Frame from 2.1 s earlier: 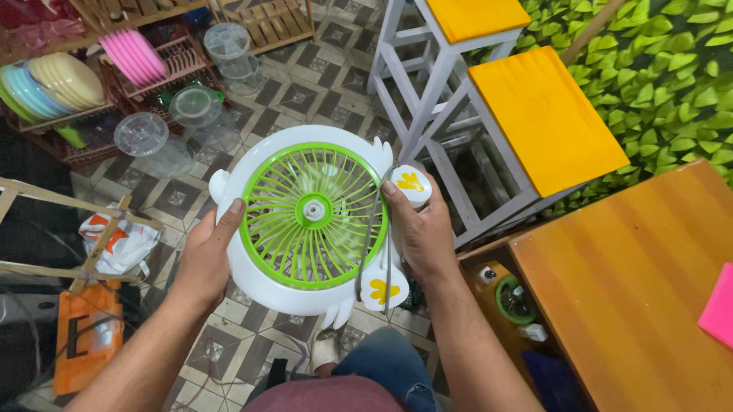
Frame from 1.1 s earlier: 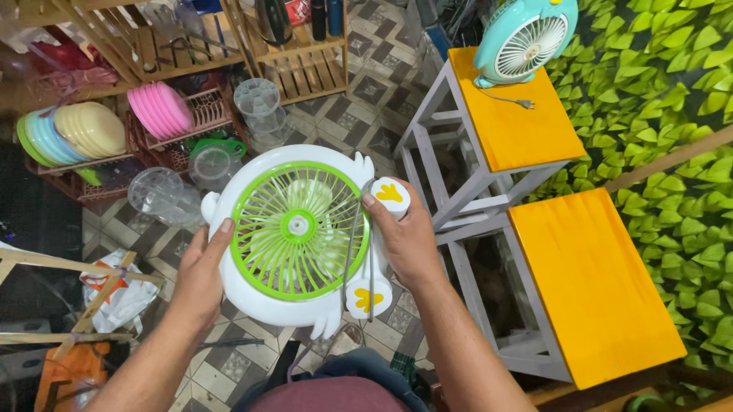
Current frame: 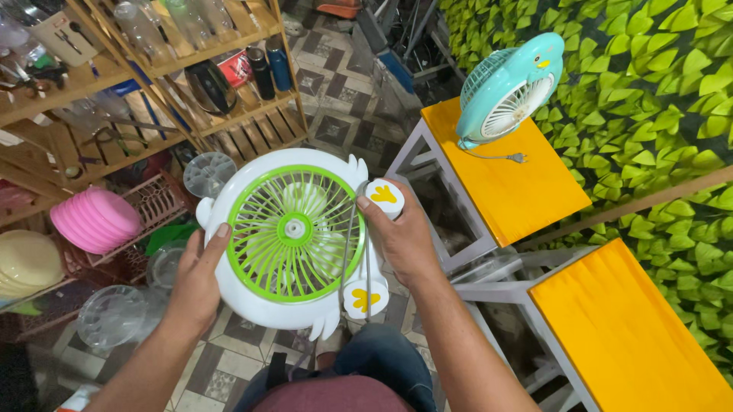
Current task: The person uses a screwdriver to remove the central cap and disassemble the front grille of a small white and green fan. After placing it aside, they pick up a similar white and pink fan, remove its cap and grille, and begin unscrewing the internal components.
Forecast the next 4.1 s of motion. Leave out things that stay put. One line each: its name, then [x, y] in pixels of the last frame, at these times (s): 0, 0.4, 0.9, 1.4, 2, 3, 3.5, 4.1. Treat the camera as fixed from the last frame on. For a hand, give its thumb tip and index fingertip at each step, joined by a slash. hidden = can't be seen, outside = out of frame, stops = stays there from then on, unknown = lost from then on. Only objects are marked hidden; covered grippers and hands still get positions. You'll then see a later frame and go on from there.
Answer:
white and green fan: [294, 237] [293, 196] [357, 142] [444, 120] [553, 137] [544, 161] [539, 162] [526, 168]
left hand: [220, 231]/[229, 223] [226, 192]/[238, 187] [302, 129]/[284, 115] [426, 104]/[381, 68] [559, 137]/[546, 114] [566, 148]/[533, 117] [560, 154]/[537, 120] [527, 177]/[513, 136]
right hand: [360, 206]/[372, 190] [358, 167]/[369, 155] [431, 140]/[425, 130] [504, 150]/[477, 136] [558, 185]/[542, 166] [547, 203]/[531, 191] [530, 201]/[507, 193] [516, 209]/[491, 218]

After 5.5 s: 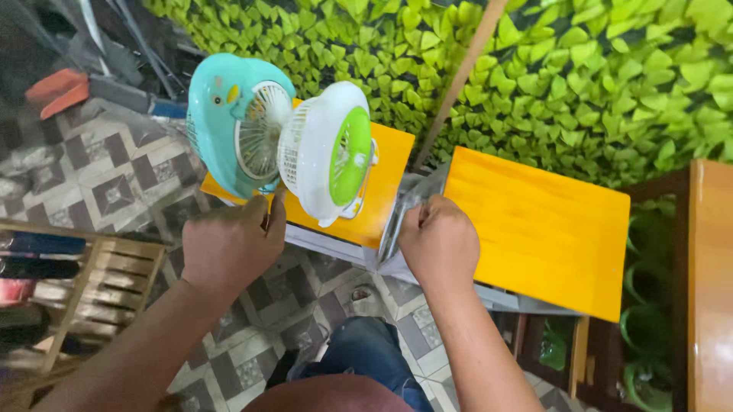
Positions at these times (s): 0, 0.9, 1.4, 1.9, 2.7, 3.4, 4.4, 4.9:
left hand: [280, 198]/[258, 221] [538, 336]/[508, 324] outside outside outside outside outside outside
right hand: [412, 210]/[423, 220] outside outside outside outside outside unknown

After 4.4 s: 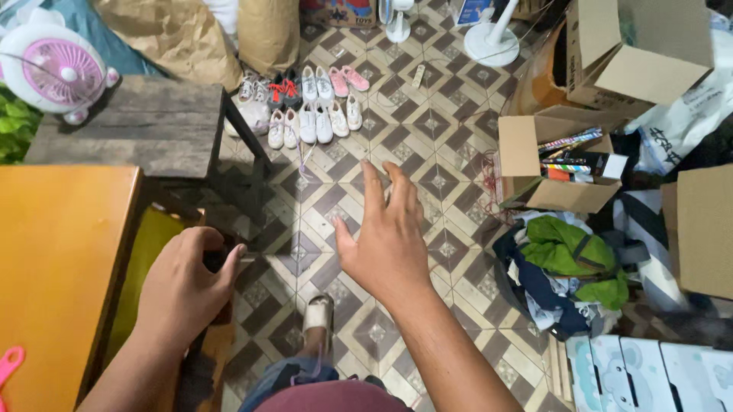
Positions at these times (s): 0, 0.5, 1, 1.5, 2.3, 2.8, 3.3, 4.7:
left hand: [240, 249]/[216, 242] [259, 122]/[240, 122] [253, 73]/[237, 78] [248, 55]/[236, 62] [227, 26]/[215, 35] [194, 15]/[185, 29] [149, 43]/[148, 58] [109, 99]/[114, 112]
right hand: [340, 220]/[369, 173] [340, 75]/[362, 37] [327, 36]/[339, 13] [319, 17]/[328, 10] outside outside outside [152, 72]/[154, 66]

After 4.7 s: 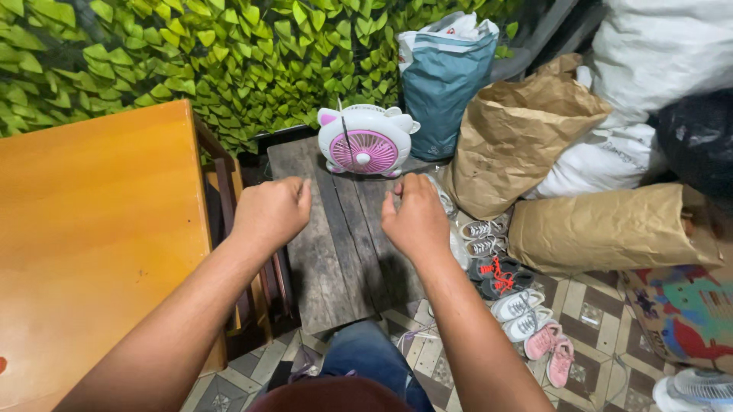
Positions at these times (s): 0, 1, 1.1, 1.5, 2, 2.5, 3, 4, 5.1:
white and pink fan: [364, 142] [364, 142] [365, 126] [363, 149] [353, 164] [256, 124] [57, 205] outside outside
left hand: [309, 186]/[295, 200] [332, 166]/[325, 170] [335, 164]/[328, 169] [333, 193]/[326, 197] [323, 197]/[293, 177] [184, 183]/[217, 152] outside/[41, 215] outside/[15, 396] outside
right hand: [389, 196]/[401, 193] [388, 146]/[407, 103] [395, 149]/[408, 117] [388, 169]/[400, 152] [401, 172]/[401, 173] [369, 122]/[366, 125] [196, 175]/[195, 177] [113, 289]/[132, 322] outside

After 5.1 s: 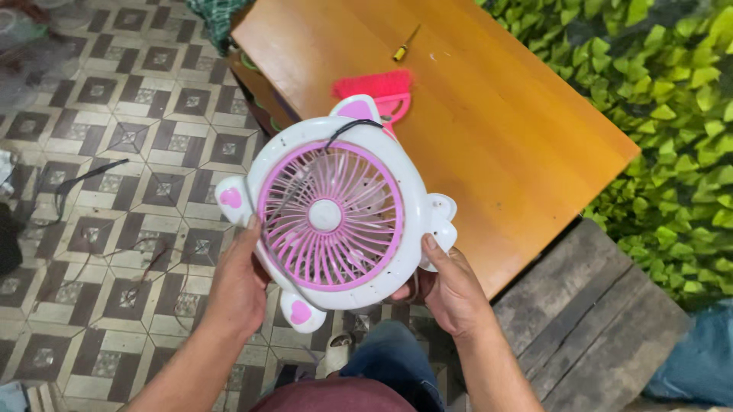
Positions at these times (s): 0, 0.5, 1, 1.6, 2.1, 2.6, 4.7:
white and pink fan: [334, 215] [287, 138] [263, 64] [268, 11] outside outside outside
left hand: [250, 223]/[275, 215] [197, 149]/[232, 150] [183, 64]/[216, 76] [217, 21]/[227, 25] outside outside outside/[215, 0]
right hand: [432, 237]/[401, 233] [371, 151]/[346, 157] [342, 74]/[324, 84] [321, 29]/[307, 37] [318, 18]/[307, 21] [323, 36]/[312, 46] outside

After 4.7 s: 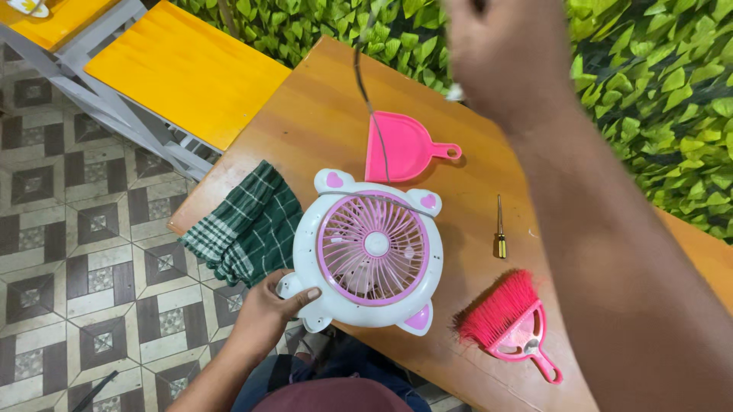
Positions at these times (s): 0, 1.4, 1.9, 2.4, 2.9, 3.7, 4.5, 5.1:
white and pink fan: [371, 250] [377, 289] [375, 293] [357, 281] [357, 284] [341, 233] stops
left hand: [316, 292]/[308, 280] [318, 319]/[313, 289] [313, 311]/[308, 285] [292, 282]/[288, 267] [291, 279]/[289, 260] [284, 178]/[288, 180] [335, 247]/[321, 202] [334, 247]/[320, 201]
right hand: outside [334, 202]/[347, 206] [362, 193]/[381, 189] [378, 209]/[386, 192] [392, 179]/[395, 180] [530, 248]/[538, 241] [338, 224]/[354, 208] [342, 230]/[354, 203]

